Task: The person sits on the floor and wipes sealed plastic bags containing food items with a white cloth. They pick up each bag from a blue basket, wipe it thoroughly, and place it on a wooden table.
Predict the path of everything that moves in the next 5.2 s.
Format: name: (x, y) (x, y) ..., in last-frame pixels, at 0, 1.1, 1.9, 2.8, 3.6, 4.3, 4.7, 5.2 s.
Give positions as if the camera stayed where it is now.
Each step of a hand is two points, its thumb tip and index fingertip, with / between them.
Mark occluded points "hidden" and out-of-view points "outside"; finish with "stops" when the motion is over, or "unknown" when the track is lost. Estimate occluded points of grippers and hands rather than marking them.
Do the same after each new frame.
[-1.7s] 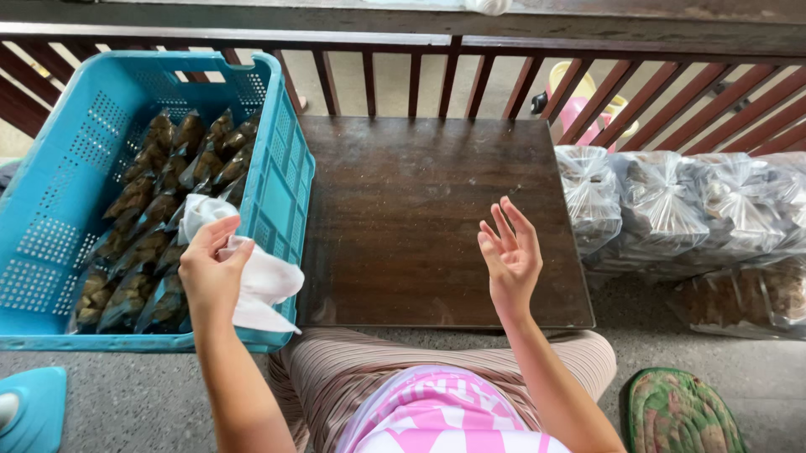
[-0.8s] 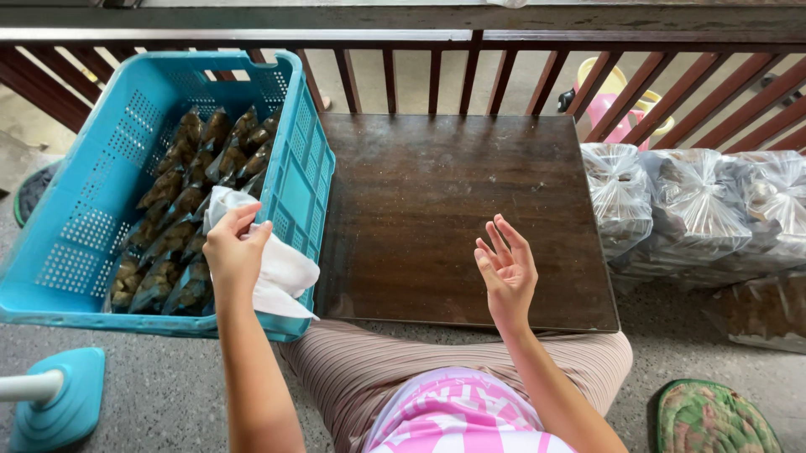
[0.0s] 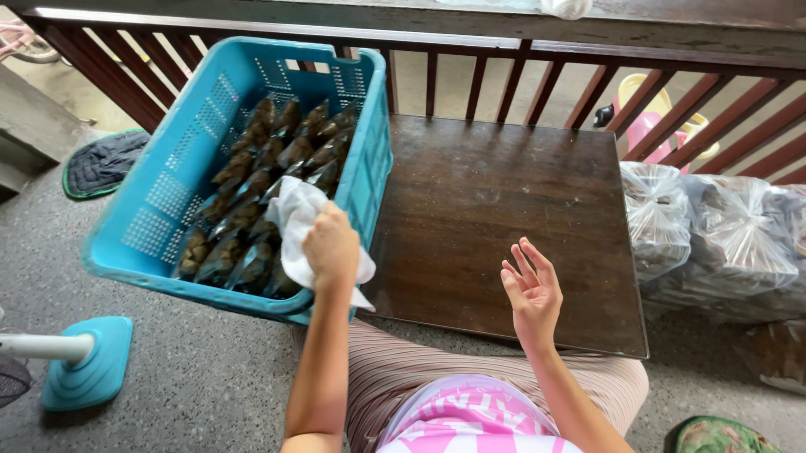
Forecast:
white cloth: (300, 233) (474, 229) (498, 282) (453, 251) (469, 247) (446, 205) (468, 246) (433, 264)
clear and silver snack pouch: hidden hidden hidden hidden hidden (313, 140) (468, 197) (464, 206)
left hand: (344, 213)/(332, 218) (468, 223)/(463, 216) (496, 279)/(507, 234) (354, 130)/(343, 136) (328, 198)/(329, 195) (385, 153)/(383, 150) (448, 200)/(446, 166) (440, 179)/(449, 180)
right hand: (508, 274)/(524, 245) (520, 240)/(525, 230) (548, 246)/(547, 240) (456, 211)/(443, 210) (448, 216)/(458, 218) (437, 199)/(437, 191) (498, 220)/(496, 206) (496, 257)/(505, 239)

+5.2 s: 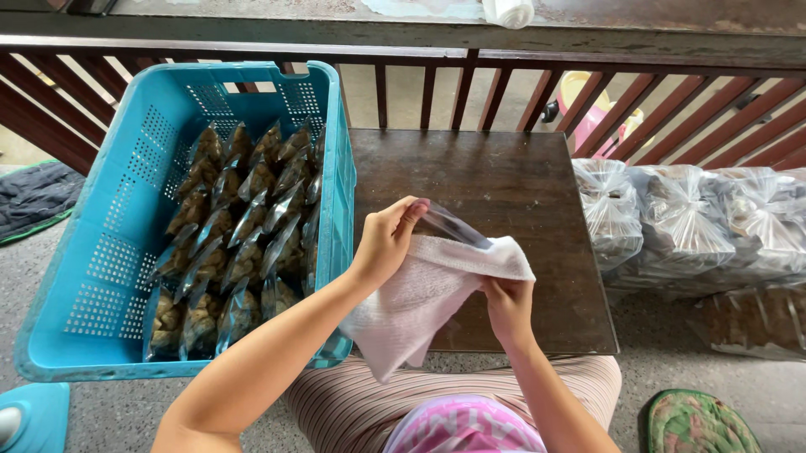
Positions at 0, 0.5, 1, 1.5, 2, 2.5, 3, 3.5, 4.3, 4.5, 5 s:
white cloth: (422, 292) (483, 271) (441, 274) (484, 242) (434, 242) (438, 269) (451, 236) (443, 239) (471, 240) (467, 284) (478, 289)
clear and silver snack pouch: (447, 232) (428, 236) (401, 262) (397, 268) (388, 291) (383, 287) (394, 283) (393, 286) (417, 273) (408, 297) (413, 300)
left hand: (422, 212)/(429, 208) (406, 191)/(416, 192) (434, 209)/(426, 210) (416, 207)/(410, 203) (422, 226)/(416, 217) (425, 224)/(436, 224) (420, 235)/(448, 215) (424, 222)/(437, 205) (419, 228)/(424, 221) (421, 228)/(427, 226) (408, 209)/(417, 211)
right hand: (484, 275)/(490, 256) (504, 246)/(503, 227) (459, 241)/(470, 224) (480, 239)/(497, 212) (431, 239)/(432, 205) (439, 241)/(430, 229) (447, 237)/(446, 218) (438, 242)/(435, 213) (473, 240)/(476, 210) (436, 240)/(434, 228) (483, 248)/(478, 244)

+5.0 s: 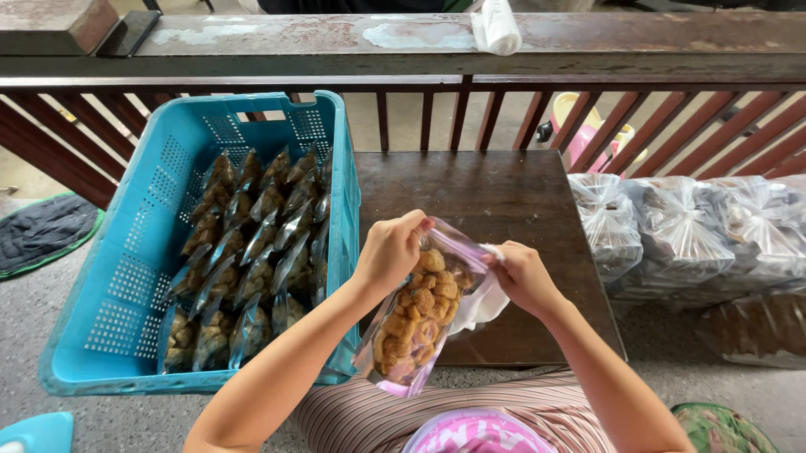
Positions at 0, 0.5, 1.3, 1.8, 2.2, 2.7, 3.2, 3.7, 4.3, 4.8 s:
white cloth: (484, 297) (412, 306) (435, 179) (422, 241) (400, 238) (409, 248) (402, 276) (399, 304) (425, 241) (409, 263)
clear and silver snack pouch: (422, 308) (472, 295) (444, 270) (409, 195) (411, 218) (404, 210) (404, 210) (424, 203) (430, 240) (405, 213)
left hand: (417, 221)/(425, 223) (417, 210)/(415, 205) (402, 210)/(454, 215) (367, 185)/(422, 192) (373, 192)/(428, 193) (375, 197)/(410, 191) (364, 196)/(396, 182) (365, 183)/(373, 177) (375, 199)/(417, 195) (369, 193)/(394, 182)
right hand: (487, 258)/(482, 255) (499, 249)/(448, 253) (432, 190)/(453, 181) (395, 291)/(407, 291) (418, 215)/(448, 169) (412, 217)/(434, 173) (405, 244)/(442, 191) (460, 256)/(450, 238) (406, 211)/(421, 173) (390, 276)/(430, 237)

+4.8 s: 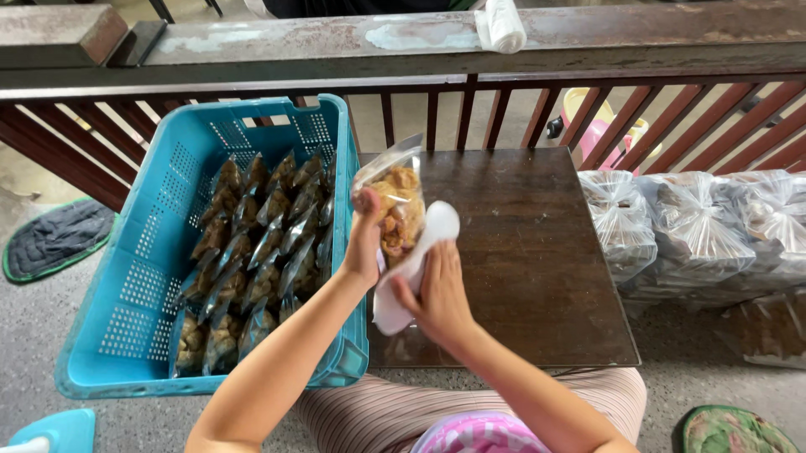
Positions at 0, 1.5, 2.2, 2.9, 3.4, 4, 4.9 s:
white cloth: (413, 267) (456, 246) (451, 276) (502, 267) (478, 280) (466, 293) (470, 282)
clear and silver snack pouch: (397, 220) (405, 229) (414, 221) stops
clear and silver snack pouch: hidden (316, 256) (316, 246) (434, 282) (424, 294) (408, 287) (416, 291)
left hand: (368, 199)/(396, 186) (326, 216)/(320, 218) (307, 218)/(295, 226) (431, 241)/(435, 230) (442, 237)/(445, 223) (440, 228)/(432, 232) (448, 235)/(447, 237)
right hand: (394, 280)/(434, 240) (450, 207)/(440, 200) (475, 264)/(472, 260) (548, 239)/(553, 223) (489, 244)/(483, 235) (472, 269)/(476, 259) (478, 256)/(481, 256)

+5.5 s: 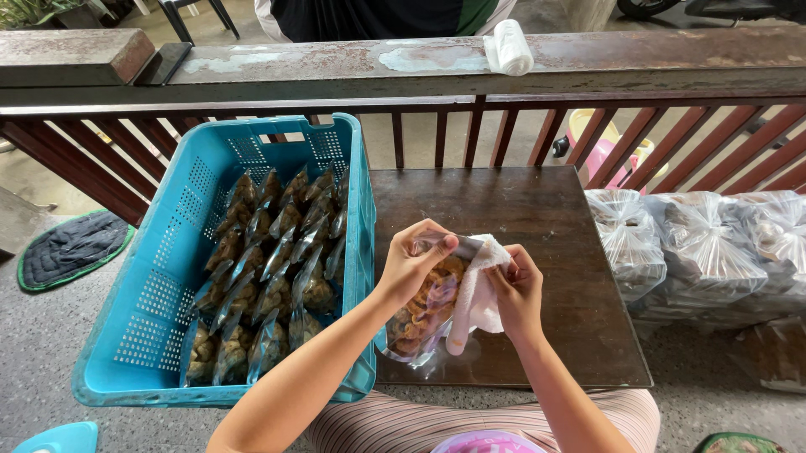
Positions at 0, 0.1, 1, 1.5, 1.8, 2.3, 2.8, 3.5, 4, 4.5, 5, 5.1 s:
white cloth: (479, 289) (478, 289) (450, 265) (475, 279) (468, 284) (460, 297) (465, 297) (463, 288) (467, 296) (479, 298) (508, 312) (514, 313)
clear and silver snack pouch: (424, 299) (425, 302) (408, 321) (444, 326) (427, 330) (417, 335) (404, 329) (417, 322) (419, 334) (422, 313) (454, 297) (465, 294)
left hand: (454, 241)/(455, 244) (456, 241)/(450, 249) (443, 244)/(436, 247) (454, 259)/(462, 256) (461, 275)/(474, 259) (457, 276)/(469, 265) (448, 251)/(449, 254) (441, 262)/(444, 250) (437, 253)/(446, 245) (432, 234)/(431, 232) (429, 214)/(423, 211) (443, 237)/(440, 229)
right hand: (487, 260)/(489, 261) (485, 261)/(488, 260) (453, 308)/(474, 263) (492, 262)/(488, 245) (474, 279)/(466, 249) (468, 286)/(462, 266) (482, 291)/(475, 277) (456, 269)/(442, 243) (461, 279)/(457, 253) (491, 270)/(484, 257) (506, 276)/(465, 248) (502, 273)/(473, 253)

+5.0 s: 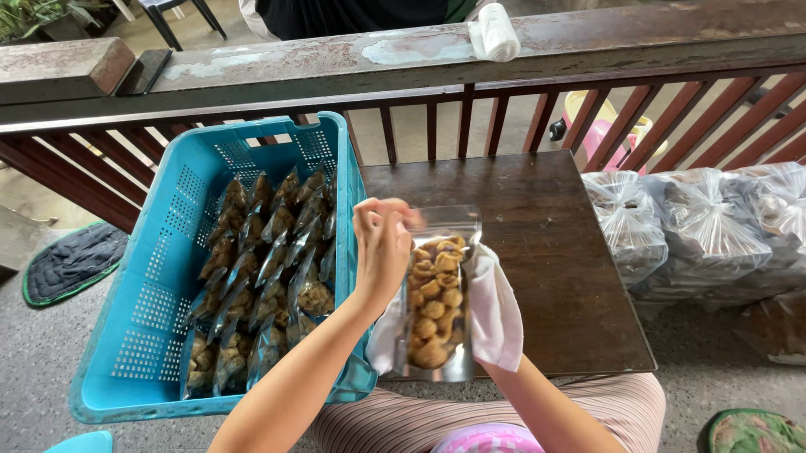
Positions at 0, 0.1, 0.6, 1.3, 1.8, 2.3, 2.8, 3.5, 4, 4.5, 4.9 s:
white cloth: (491, 308) (499, 308) (439, 223) (428, 281) (422, 262) (434, 312) (450, 246) (514, 263) (502, 277) (496, 259) (490, 282)
clear and silver snack pouch: (438, 296) (451, 291) (431, 271) (399, 236) (380, 233) (414, 222) (427, 234) (427, 238) (432, 278) (442, 244) (401, 277)
left hand: (409, 214)/(403, 211) (426, 235)/(423, 227) (417, 253)/(429, 213) (374, 218)/(398, 230) (343, 209)/(373, 208) (358, 197)/(375, 201) (419, 225)/(430, 222) (436, 245)/(438, 213) (419, 241)/(407, 208) (404, 231)/(405, 218) (402, 227)/(404, 216)
right hand: (486, 272)/(445, 246) (484, 268)/(455, 249) (431, 222)/(432, 187) (423, 299)/(447, 255) (397, 282)/(422, 229) (457, 289)/(454, 272) (428, 249)/(435, 223) (523, 244)/(543, 201) (475, 270)/(468, 261) (483, 231)/(480, 226) (451, 261)/(445, 251)

